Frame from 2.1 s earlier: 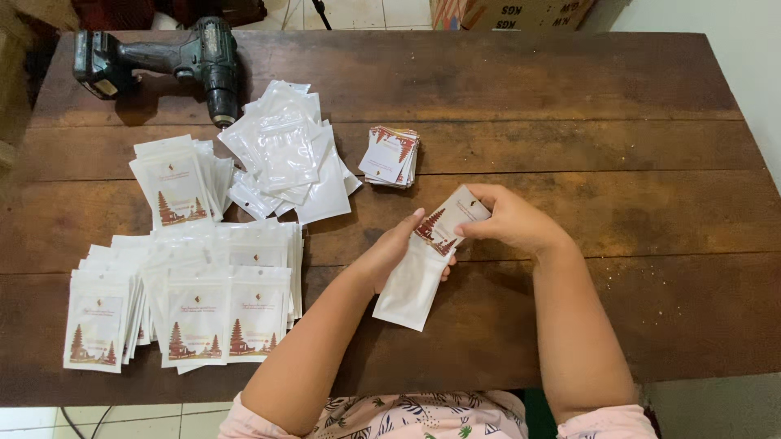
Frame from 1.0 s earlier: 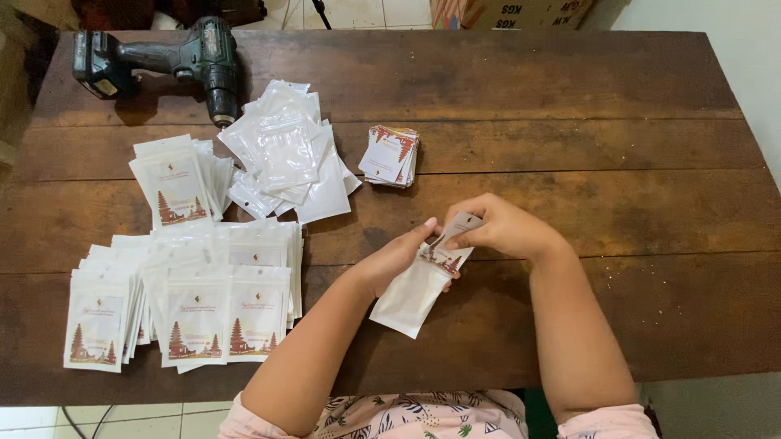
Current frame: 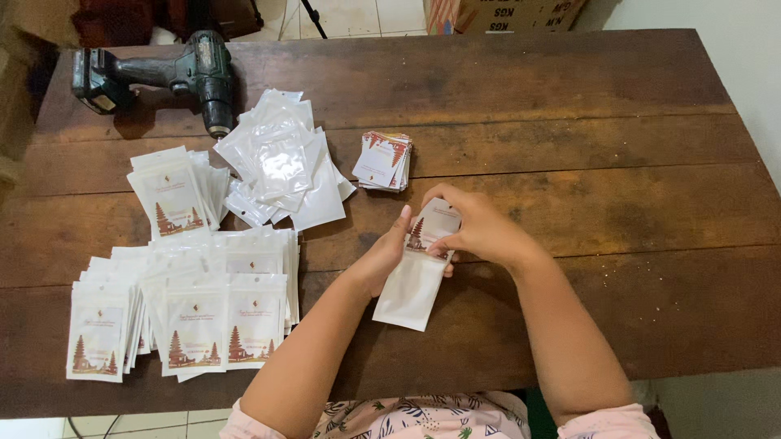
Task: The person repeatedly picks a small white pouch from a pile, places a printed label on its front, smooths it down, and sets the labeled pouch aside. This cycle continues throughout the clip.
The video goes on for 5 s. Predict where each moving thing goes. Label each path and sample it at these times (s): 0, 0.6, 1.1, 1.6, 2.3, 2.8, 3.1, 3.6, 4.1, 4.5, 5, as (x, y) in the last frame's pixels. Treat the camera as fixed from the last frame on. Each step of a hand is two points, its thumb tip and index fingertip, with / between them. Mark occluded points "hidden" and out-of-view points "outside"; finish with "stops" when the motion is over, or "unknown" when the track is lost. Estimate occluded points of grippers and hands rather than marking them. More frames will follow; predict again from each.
small white plastic pouch: (409, 287) (404, 285) (412, 272) (411, 269) (411, 267) (410, 255) (408, 248) (414, 244) (410, 239) stops
printed temple label card: (433, 229) (426, 231) (415, 233) (411, 247) (410, 270) (411, 264) (411, 256) (415, 252) stops
left hand: (418, 205)/(450, 222) (420, 194)/(449, 232) (388, 193)/(442, 221) (380, 191)/(431, 203) (377, 194)/(420, 195) (365, 191)/(414, 188) (363, 191)/(405, 182) (371, 189)/(410, 180) (417, 209)/(403, 213) (388, 199)/(401, 214) (397, 198)/(398, 211)
right hand: (428, 255)/(423, 206) (419, 261)/(409, 213) (419, 213)/(413, 201) (424, 198)/(410, 210) (406, 217)/(406, 239) (443, 188)/(439, 181) (391, 225)/(405, 220) (410, 213)/(410, 224) (427, 203)/(423, 234) (428, 187)/(416, 216) (433, 197)/(433, 205)

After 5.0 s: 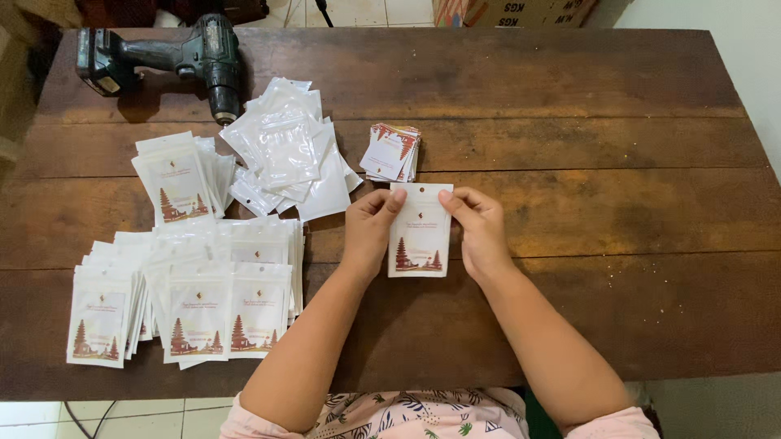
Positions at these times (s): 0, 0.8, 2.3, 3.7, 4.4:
small white plastic pouch: (420, 230) (386, 220) (173, 180) stops
printed temple label card: (420, 239) (390, 232) (177, 190) stops
small white plastic pouch: (288, 149) (288, 149) (288, 149) (286, 162) (321, 186)
left hand: (404, 190)/(404, 204) (337, 190)/(340, 195) (165, 175)/(116, 141) (274, 138)/(261, 118) (297, 150)/(290, 139)
right hand: (440, 190)/(440, 198) (452, 188)/(432, 201) (416, 212)/(405, 225) (294, 181)/(304, 132) (332, 165)/(337, 140)

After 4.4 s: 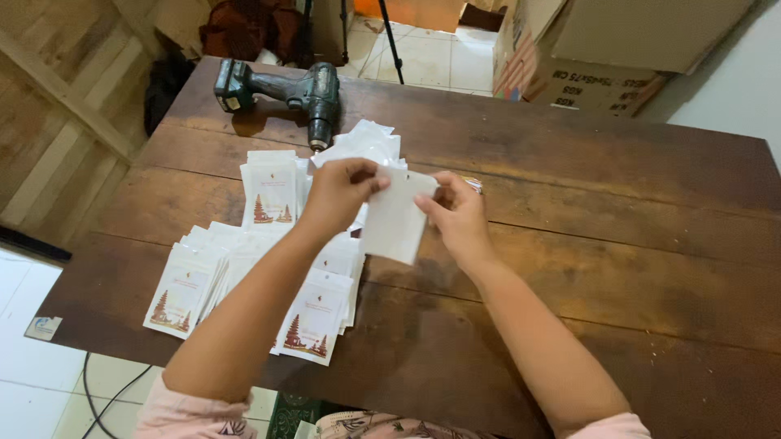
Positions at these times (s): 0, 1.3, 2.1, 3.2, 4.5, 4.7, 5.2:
small white plastic pouch: (397, 216) (472, 291) (474, 295) (474, 296) (469, 304) stops
left hand: (385, 182)/(380, 173) (451, 222)/(503, 247) (468, 227)/(507, 250) (480, 240)/(510, 252) (481, 246)/(504, 262) (469, 244)/(485, 258) (463, 243)/(493, 256)
right hand: (414, 200)/(422, 180) (497, 258)/(498, 256) (487, 266)/(495, 257) (484, 274)/(492, 266) (482, 268)/(480, 274) (483, 260)/(477, 259) (470, 197)/(452, 186)

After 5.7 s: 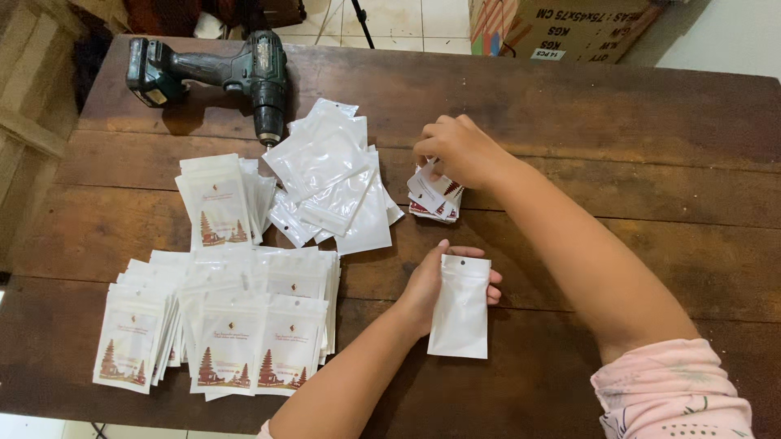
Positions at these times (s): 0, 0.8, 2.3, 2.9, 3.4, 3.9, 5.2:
small white plastic pouch: (460, 306) (460, 303) (458, 321) (459, 325) (459, 328) (456, 325) (470, 310)
printed temple label card: (437, 182) (500, 205) (515, 268) (519, 277) (519, 284) (512, 284) (485, 268)
left hand: (448, 242)/(484, 254) (453, 239)/(487, 254) (472, 255)/(499, 272) (479, 262)/(504, 278) (483, 263)/(507, 282) (477, 261)/(501, 278) (456, 238)/(507, 258)
right hand: (430, 178)/(431, 167) (504, 201)/(507, 178) (506, 267)/(510, 241) (508, 272)/(509, 260) (510, 280)/(510, 269) (497, 297)/(497, 271) (518, 238)/(489, 217)

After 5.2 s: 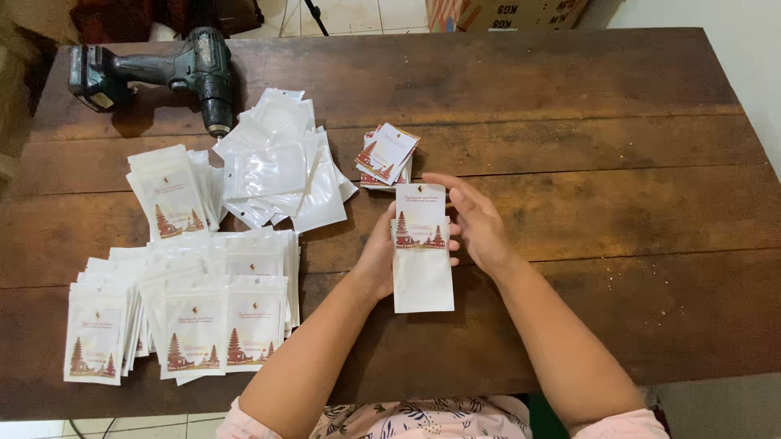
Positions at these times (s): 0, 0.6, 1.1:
printed temple label card: (420, 217) (418, 233) (418, 248)
left hand: (401, 199)/(452, 214) (400, 196)/(449, 214) (397, 197)/(433, 197)
right hand: (452, 189)/(427, 174) (445, 197)/(426, 195) (441, 190)/(412, 207)

